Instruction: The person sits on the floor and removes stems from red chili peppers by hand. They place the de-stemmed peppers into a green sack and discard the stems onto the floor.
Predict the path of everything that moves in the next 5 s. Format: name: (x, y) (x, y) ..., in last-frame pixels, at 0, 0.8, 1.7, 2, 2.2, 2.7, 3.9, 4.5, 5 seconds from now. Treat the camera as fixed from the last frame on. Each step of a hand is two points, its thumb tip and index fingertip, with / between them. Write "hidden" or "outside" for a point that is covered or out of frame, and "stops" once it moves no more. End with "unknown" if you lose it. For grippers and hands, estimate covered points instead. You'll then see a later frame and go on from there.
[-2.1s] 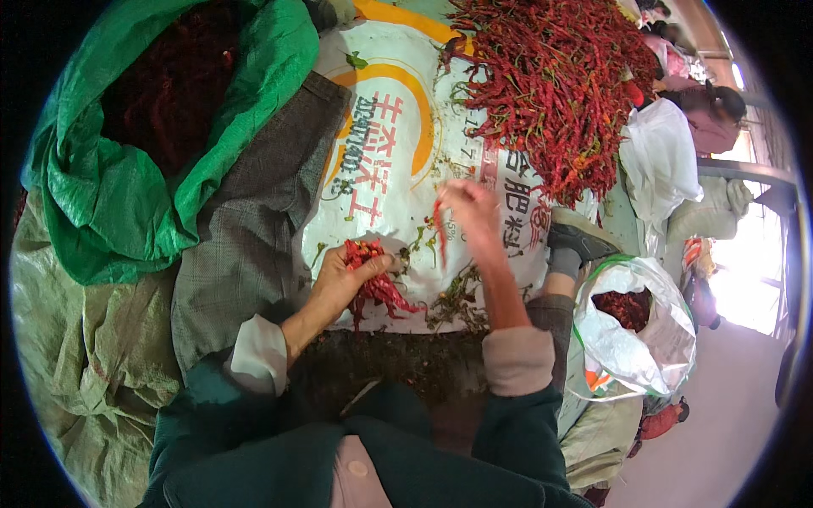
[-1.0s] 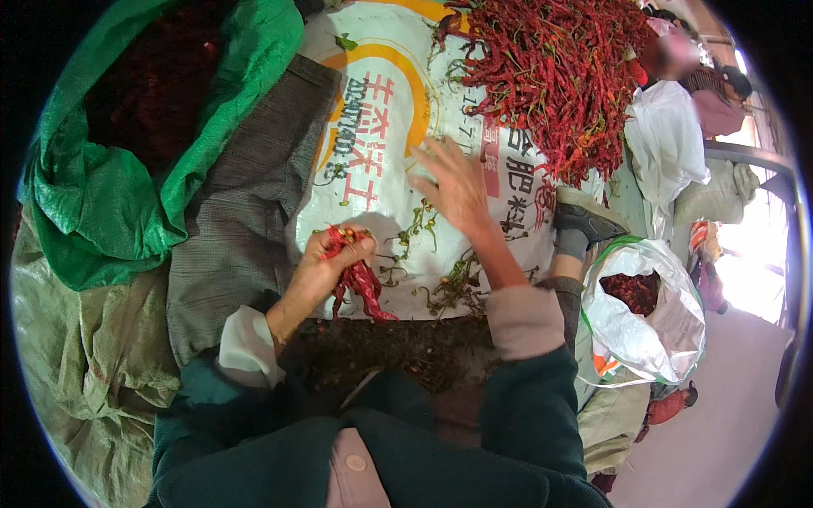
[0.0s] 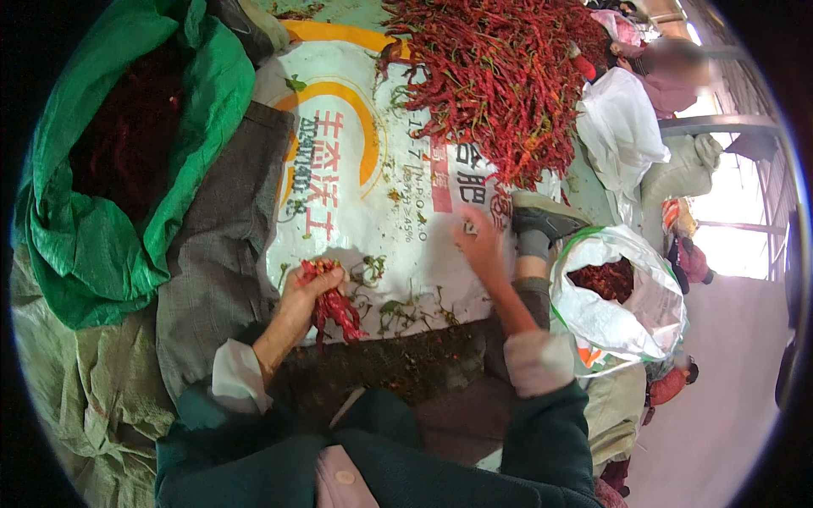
bunch of red chili peppers: (330, 300) (328, 302) (345, 311) (347, 310) (359, 311) (346, 323) (341, 331) (368, 335) (390, 319)
long wrinkled red chili pepper: hidden (423, 164) (380, 224) stops
small thin red chili pepper: hidden hidden (424, 253) (424, 253) (424, 253) (424, 253) (424, 253) (417, 276) (400, 314)
left hand: (338, 270)/(341, 274) (336, 272)/(340, 276) (355, 284)/(360, 288) (364, 288)/(361, 285) (378, 293)/(376, 285) (367, 301)/(364, 300) (356, 306)/(356, 309) (386, 329)/(389, 315) (388, 314)/(397, 301)
right hand: (453, 231)/(461, 206) (451, 197)/(453, 174) (421, 215)/(429, 208) (433, 237)/(434, 227) (403, 274)/(409, 263) (434, 280)/(431, 276) (506, 276)/(509, 267) (434, 305)/(440, 303) (414, 311)/(419, 308)

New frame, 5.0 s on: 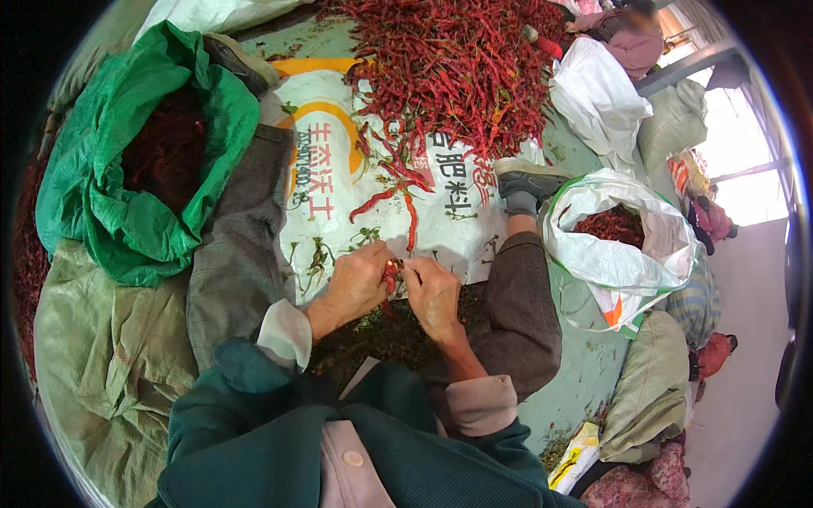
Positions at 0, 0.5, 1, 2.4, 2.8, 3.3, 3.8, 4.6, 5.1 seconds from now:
bunch of red chili peppers: (387, 279) (376, 290) (365, 290) (345, 297) (365, 288) (351, 291) (329, 270) (343, 276) (348, 284)
long wrinkled red chili pepper: (372, 202) (372, 202) (372, 202) (362, 243) (345, 236) (352, 259) hidden hidden hidden
orange-red chili pepper: (412, 222) (417, 221) (382, 275) hidden hidden hidden hidden hidden hidden
straight red chili pepper: hidden hidden (384, 182) (384, 182) (384, 182) (384, 182) (384, 182) (377, 228) (354, 261)
left hand: (386, 276)/(392, 261) (389, 280)/(381, 282) (377, 265)/(379, 262) (365, 289)/(358, 279) (365, 285)/(374, 262) (368, 266)/(369, 262) (341, 245)/(342, 251) (351, 248)/(356, 249) (362, 265)/(364, 264)
right hand: (408, 268)/(412, 265) (415, 222)/(425, 222) (388, 281)/(390, 281) (398, 253)/(400, 247) (390, 272)/(396, 272) (428, 248)/(422, 249) (429, 233)/(430, 224) (399, 246)/(397, 247) (369, 253)/(370, 254)

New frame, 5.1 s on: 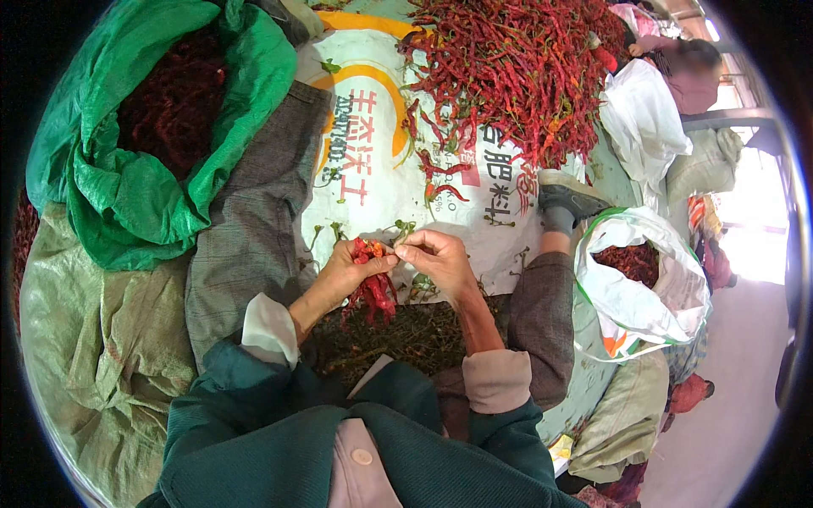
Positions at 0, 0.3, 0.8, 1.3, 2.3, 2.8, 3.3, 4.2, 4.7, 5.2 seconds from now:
bunch of red chili peppers: (373, 278) (374, 277) (378, 300) (372, 274) (374, 270) (374, 275) (370, 273) (380, 288) (358, 287) (391, 290)
curved red chili pepper: (448, 190) (448, 190) (448, 190) (412, 232) hidden hidden hidden hidden hidden hidden
thick dark red chili pepper: (446, 169) (446, 169) (446, 169) (446, 169) (431, 172) (399, 197) (413, 197) stops
small red chili piece: hidden hidden hidden hidden hidden hidden (418, 227) (387, 270) hidden hidden
left hand: (392, 259)/(393, 258) (392, 254)/(395, 258) (404, 288)/(404, 290) (392, 256)/(392, 253) (392, 248)/(394, 245) (392, 252)/(393, 251) (392, 247)/(398, 233) (396, 281)/(395, 277) (373, 253)/(375, 255) (408, 270)/(405, 266)
right hand: (402, 248)/(401, 249) (405, 250)/(409, 251) (456, 214)/(460, 204) (418, 240)/(416, 249) (425, 195)/(428, 185) (398, 233)/(398, 233) (416, 249)/(416, 252) (400, 261)/(402, 256) (414, 273)/(405, 271) (414, 266)/(402, 261)

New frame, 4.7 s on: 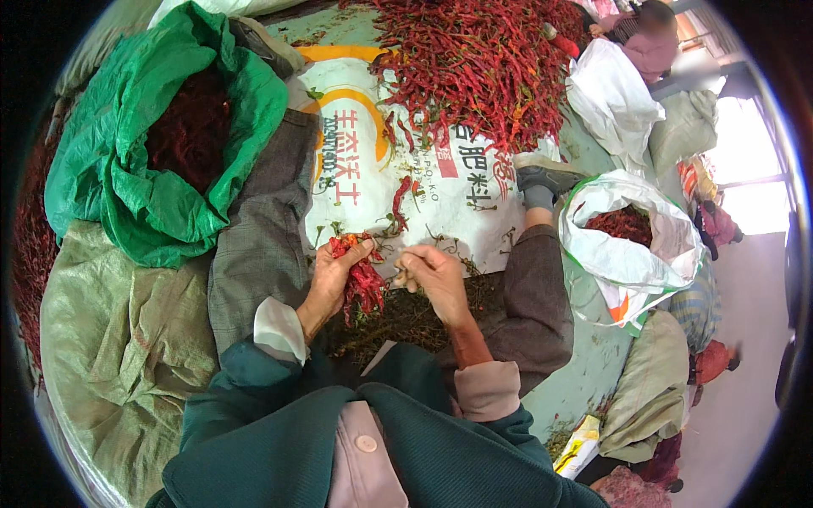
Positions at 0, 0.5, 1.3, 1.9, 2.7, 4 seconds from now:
bunch of red chili peppers: (360, 273) (389, 272) (366, 244) (378, 209) (413, 240) (395, 189)
thick dark red chili pepper: (400, 197) (400, 197) (400, 197) (405, 186) (433, 217) hidden
left hand: (369, 242)/(371, 243) (400, 251)/(397, 248) (374, 214)/(377, 215) (394, 193)/(381, 191) (427, 228)/(419, 221) (413, 164)/(405, 160)
right hand: (408, 256)/(400, 256) (406, 249)/(396, 247) (579, 227)/(581, 219) (521, 192)/(516, 183) (452, 218)/(449, 210) (463, 214)/(466, 215)

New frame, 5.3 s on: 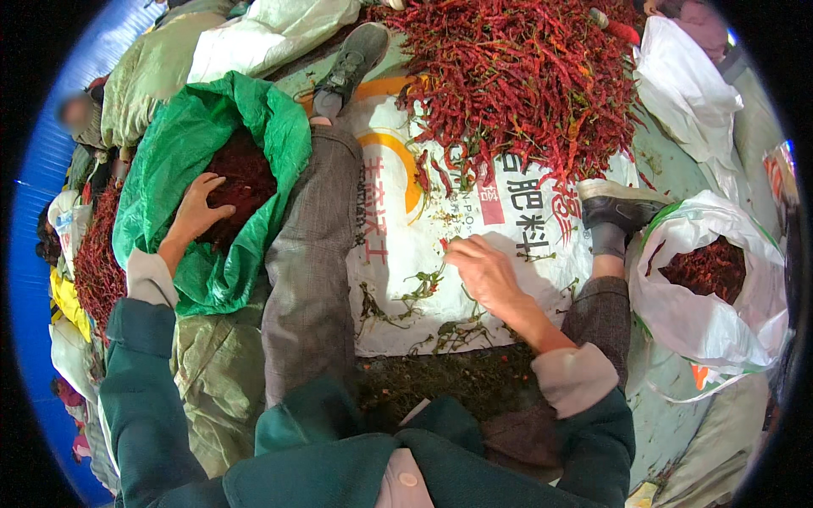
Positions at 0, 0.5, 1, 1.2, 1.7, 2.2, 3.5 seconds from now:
dark red chili pepper: (423, 173) (423, 173) (423, 173) (423, 173) (423, 173) (423, 173) (416, 205)
left hand: (230, 209)/(223, 174) (409, 273)/(420, 247) (398, 296)/(403, 307) (397, 291)/(405, 305) (393, 259)/(401, 267) (386, 259)/(398, 250) (390, 254)/(404, 263)
right hand: (459, 264)/(455, 262) (432, 260)/(434, 254) (414, 283)/(414, 283) (417, 278)/(416, 276) (429, 257)/(434, 248) (438, 217)/(443, 213) (444, 222)/(450, 221)

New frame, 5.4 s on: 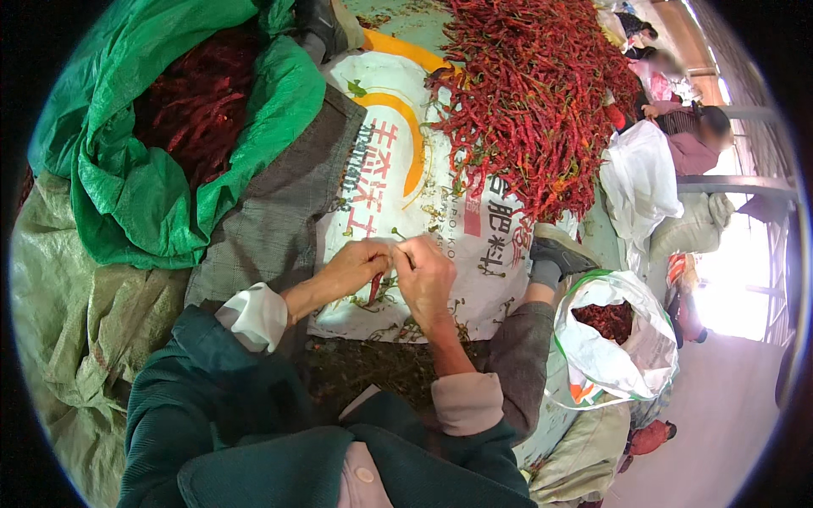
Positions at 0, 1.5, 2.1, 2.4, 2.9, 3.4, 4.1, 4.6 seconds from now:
long red chili pepper: hidden (404, 208) (404, 208) (420, 197) (381, 263) (386, 292) hidden hidden
twisted red chili pepper: hidden hidden hidden hidden hidden hidden (464, 178) (413, 224)
left hand: (394, 260)/(392, 266) (399, 264)/(399, 274) (407, 298)/(389, 300) (407, 290)/(380, 290) (401, 268)/(406, 265) (402, 296)/(395, 291) (389, 247)/(382, 267) (389, 249)/(395, 250)
right hand: (400, 247)/(408, 248) (404, 254)/(402, 260) (434, 275)/(435, 275) (392, 225)/(393, 220) (404, 255)/(408, 256) (418, 279)/(411, 280) (464, 200)/(471, 199) (408, 262)/(414, 251)

